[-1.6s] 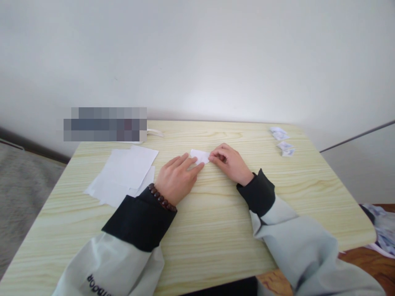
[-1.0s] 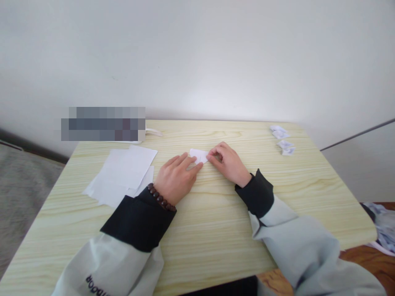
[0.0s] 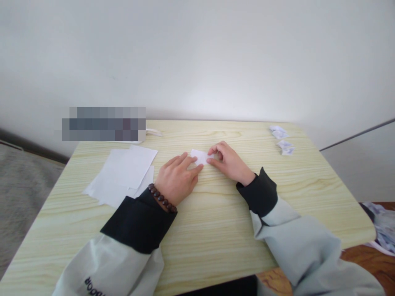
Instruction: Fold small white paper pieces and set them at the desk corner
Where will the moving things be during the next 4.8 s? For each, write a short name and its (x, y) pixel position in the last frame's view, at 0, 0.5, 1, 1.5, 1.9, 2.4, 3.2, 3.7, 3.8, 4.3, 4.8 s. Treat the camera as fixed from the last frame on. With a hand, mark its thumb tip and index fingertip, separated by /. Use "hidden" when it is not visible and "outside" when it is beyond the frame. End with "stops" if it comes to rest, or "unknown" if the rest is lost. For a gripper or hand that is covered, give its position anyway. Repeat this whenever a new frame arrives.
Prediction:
small folded white paper: (199, 157) (200, 158) (199, 158) (199, 161) (200, 162) (200, 162) (198, 161) (200, 163) (200, 164) (202, 167) (202, 168)
left hand: (195, 172)/(203, 168) (199, 174)/(202, 169) (201, 174)/(203, 171) (193, 164)/(195, 153) (195, 164)/(196, 159) (196, 165)/(199, 163) (193, 162)/(191, 159) (194, 164)/(192, 155) (195, 165)/(194, 156) (197, 164)/(195, 162) (198, 168)/(197, 168)
right hand: (209, 159)/(209, 156) (211, 160)/(209, 154) (211, 159)/(208, 153) (203, 164)/(202, 157) (203, 164)/(202, 157) (205, 167)/(199, 163) (206, 162)/(206, 162) (203, 167)/(203, 158) (202, 168)/(204, 160) (202, 169)/(204, 166) (205, 168)/(205, 171)

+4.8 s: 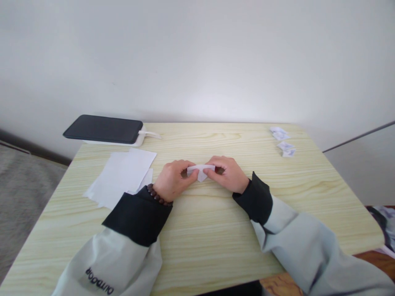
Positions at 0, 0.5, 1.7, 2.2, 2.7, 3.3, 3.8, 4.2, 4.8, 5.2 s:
small folded white paper: (201, 170) (202, 170) (201, 167) (200, 164) (200, 164) (200, 165) (197, 165) (199, 165) (198, 162) (196, 160)
left hand: (197, 171)/(197, 170) (194, 170)/(198, 169) (196, 166)/(195, 164) (193, 168)/(198, 166) (193, 166)/(196, 163) (193, 166)/(196, 163) (192, 166)/(194, 161) (192, 166)/(194, 160) (192, 165)/(194, 158) (193, 166)/(192, 162)
right hand: (204, 171)/(205, 173) (212, 167)/(205, 169) (209, 166)/(209, 166) (209, 167)/(206, 168) (207, 165)/(204, 164) (208, 164)/(201, 163) (209, 166)/(199, 167) (216, 167)/(204, 173) (204, 165)/(202, 161) (204, 164)/(204, 162)

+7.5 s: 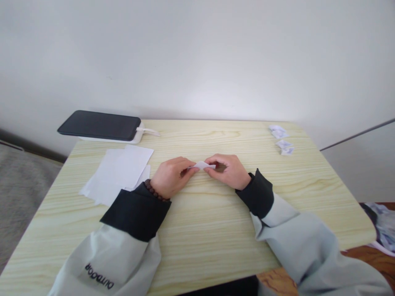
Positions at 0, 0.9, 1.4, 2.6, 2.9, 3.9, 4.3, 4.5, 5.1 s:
left hand: (197, 169)/(196, 170) (196, 165)/(197, 159) (194, 163)/(195, 166) (197, 166)/(198, 166) (198, 166)/(198, 165) (198, 166)/(199, 166) (194, 164)/(200, 159) (192, 161)/(196, 154) (199, 167)/(201, 164)
right hand: (207, 169)/(204, 167) (208, 165)/(208, 163) (207, 168)/(206, 168) (207, 164)/(202, 165) (207, 163)/(204, 164) (204, 166)/(203, 166) (208, 161)/(205, 162) (208, 160)/(206, 160) (207, 163)/(204, 165)

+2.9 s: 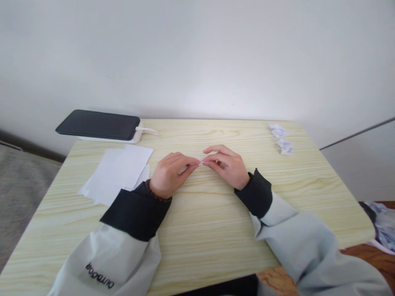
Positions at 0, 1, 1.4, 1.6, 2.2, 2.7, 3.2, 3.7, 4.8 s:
small folded white paper: (201, 161) (200, 162) (200, 160) (198, 158) (197, 164) (196, 168) (194, 167) (195, 168) (202, 158)
left hand: (198, 165)/(198, 165) (198, 166)/(199, 166) (194, 163)/(200, 159) (192, 161)/(196, 154) (199, 166)/(201, 163) (199, 164)/(198, 168) (200, 166)/(198, 170) (199, 166)/(199, 169) (197, 162)/(191, 159)
right hand: (207, 163)/(204, 164) (204, 165)/(203, 166) (208, 161)/(205, 162) (208, 159)/(206, 159) (207, 162)/(204, 164) (206, 168)/(201, 169) (207, 167)/(204, 168) (208, 169)/(204, 173) (208, 164)/(209, 161)

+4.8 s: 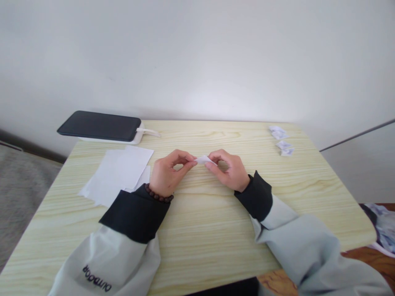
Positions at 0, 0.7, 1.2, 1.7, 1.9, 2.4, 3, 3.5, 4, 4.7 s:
left hand: (197, 163)/(191, 161) (197, 164)/(193, 162) (197, 164)/(192, 159) (197, 162)/(194, 160) (197, 163)/(196, 160) (196, 165)/(199, 164) (198, 166)/(195, 165) (197, 163)/(193, 159) (197, 164)/(193, 165) (197, 162)/(196, 164)

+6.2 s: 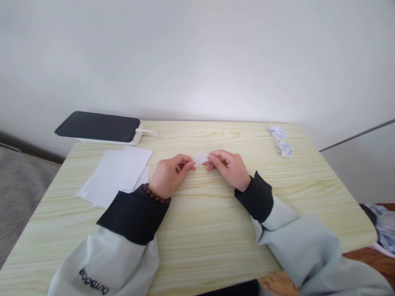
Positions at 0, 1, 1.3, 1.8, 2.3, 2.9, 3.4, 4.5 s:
small folded white paper: (201, 159) (201, 162) (201, 163) (202, 163) (202, 161) (199, 161) (194, 162) (188, 162)
left hand: (194, 163)/(193, 164) (198, 170)/(197, 155) (199, 172)/(198, 156) (199, 172)/(200, 158) (198, 170)/(198, 157) (196, 169)/(197, 151) (190, 168)/(194, 154) (189, 163)/(190, 153)
right hand: (210, 158)/(207, 160) (205, 169)/(202, 159) (205, 169)/(200, 160) (205, 169)/(200, 162) (205, 168)/(200, 163) (203, 168)/(202, 172) (198, 168)/(200, 172) (197, 170)/(195, 169)

